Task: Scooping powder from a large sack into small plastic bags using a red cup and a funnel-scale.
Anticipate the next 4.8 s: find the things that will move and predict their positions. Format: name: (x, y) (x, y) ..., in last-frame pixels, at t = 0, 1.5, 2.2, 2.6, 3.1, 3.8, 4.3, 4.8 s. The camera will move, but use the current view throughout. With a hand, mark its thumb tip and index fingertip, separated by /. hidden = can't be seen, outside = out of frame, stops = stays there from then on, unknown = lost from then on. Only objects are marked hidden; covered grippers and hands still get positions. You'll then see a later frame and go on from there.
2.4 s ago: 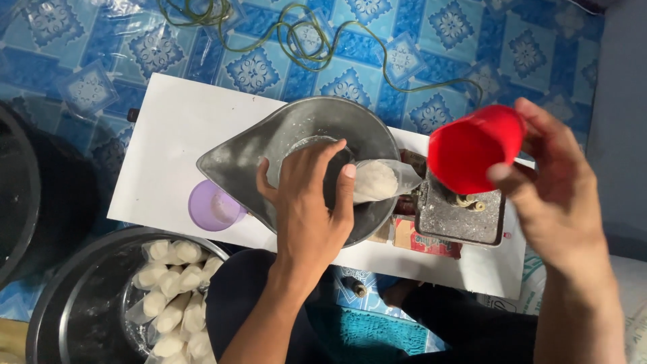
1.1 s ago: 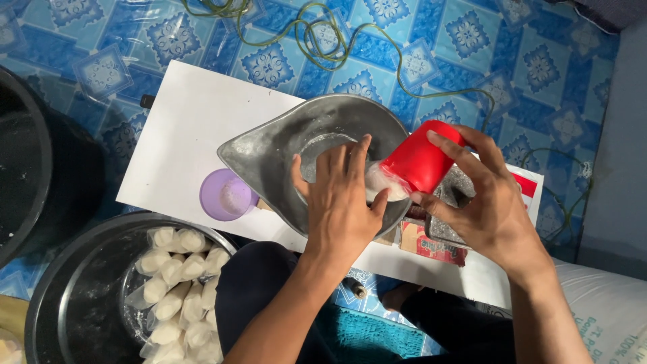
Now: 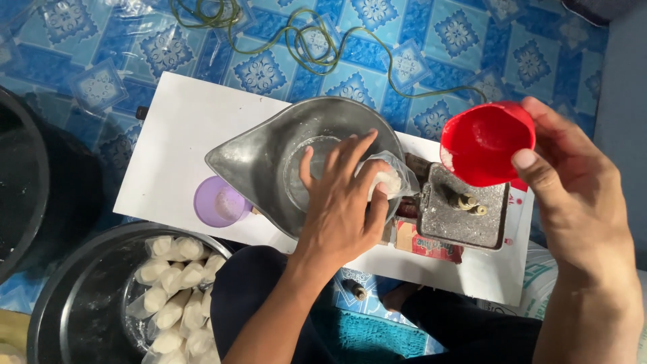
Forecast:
red plastic cup: (487, 144) (499, 148) (521, 143) (533, 145) stops
left hand: (380, 192)/(384, 177) (396, 225)/(350, 128) (381, 228)/(344, 152) stops
right hand: (518, 153)/(528, 105) (535, 155)/(539, 109) (563, 152)/(532, 119) (572, 150)/(536, 118) stops

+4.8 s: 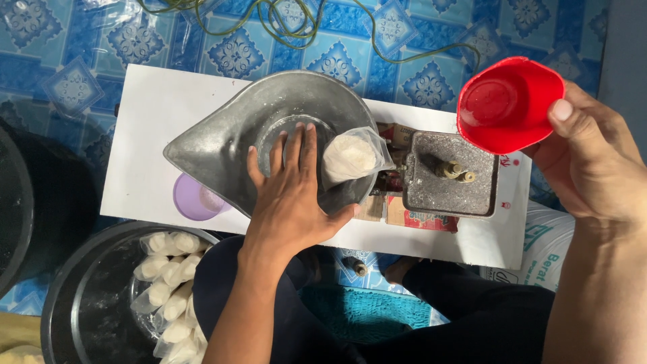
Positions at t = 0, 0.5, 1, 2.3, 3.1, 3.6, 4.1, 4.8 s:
red plastic cup: (511, 105) (509, 105) (507, 107) (505, 108) (626, 163) outside outside outside
left hand: (358, 209)/(310, 126) (357, 209)/(310, 127) (357, 208)/(310, 127) (358, 208)/(310, 127) (327, 154)/(292, 93) unknown
right hand: (552, 108)/(518, 74) (548, 108)/(515, 73) (549, 108)/(513, 73) (548, 109)/(514, 76) outside/(614, 122) outside outside outside

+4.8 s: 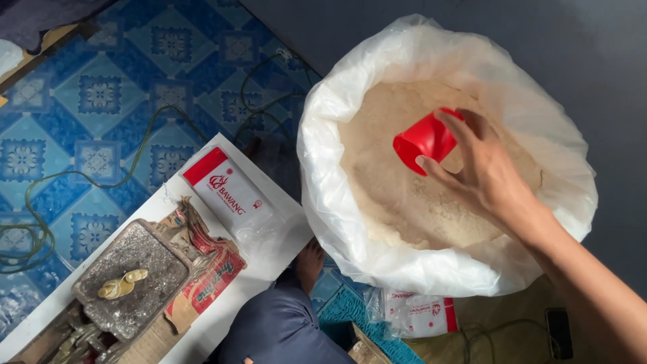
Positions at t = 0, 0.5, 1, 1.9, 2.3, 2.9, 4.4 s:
red plastic cup: (429, 141) (401, 168) (289, 265) hidden hidden hidden hidden
right hand: (426, 162)/(439, 111) (410, 150)/(417, 137) (192, 264)/(182, 235) outside outside outside outside

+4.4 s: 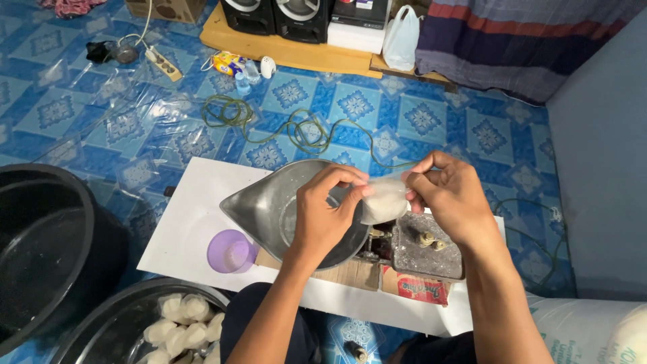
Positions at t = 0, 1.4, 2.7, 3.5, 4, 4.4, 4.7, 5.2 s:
small clear bag of powder: (384, 200) (447, 176) (461, 178) (437, 178) (442, 173) (440, 174) (441, 175) (433, 176)
left hand: (377, 185)/(365, 188) (471, 137)/(461, 142) (459, 148)/(466, 140) (439, 142)/(436, 140) (451, 156)/(447, 157) (440, 153)/(438, 154) (445, 157)/(444, 152) (433, 156)/(436, 152)
right hand: (409, 178)/(408, 178) (475, 154)/(466, 154) (489, 150)/(488, 153) (465, 152)/(456, 155) (461, 153)/(455, 157) (460, 153)/(453, 158) (463, 151)/(461, 156) (457, 154)/(458, 157)

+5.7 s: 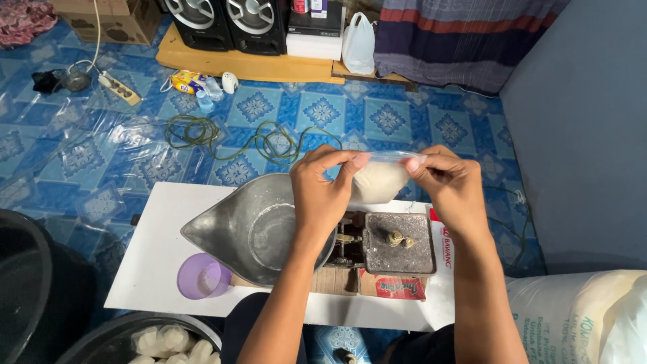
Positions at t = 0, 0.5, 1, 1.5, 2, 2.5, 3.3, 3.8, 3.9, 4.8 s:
small clear bag of powder: (380, 179) (384, 192) (375, 192) (352, 211) (230, 295) outside outside outside outside outside
left hand: (363, 155)/(365, 157) (403, 196)/(386, 148) (379, 170)/(379, 167) (339, 195)/(344, 187) (175, 346)/(155, 300) outside outside outside outside outside
right hand: (403, 161)/(403, 167) (398, 163)/(400, 172) (382, 189)/(391, 149) (362, 192)/(369, 183) (217, 287)/(215, 282) outside outside outside outside outside/(222, 356)

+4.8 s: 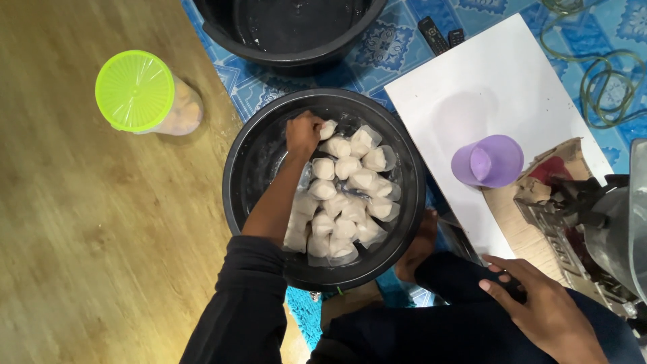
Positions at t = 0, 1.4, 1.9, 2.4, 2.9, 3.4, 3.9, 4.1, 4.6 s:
left hand: (318, 126)/(325, 123) (323, 129)/(319, 114) (324, 127)/(318, 111) (310, 130)/(312, 121) (452, 231)/(457, 222) outside outside outside outside
right hand: (486, 285)/(485, 256) (487, 288)/(485, 258) (491, 289)/(489, 259) (497, 291)/(497, 262) (553, 301)/(557, 279) outside outside outside outside

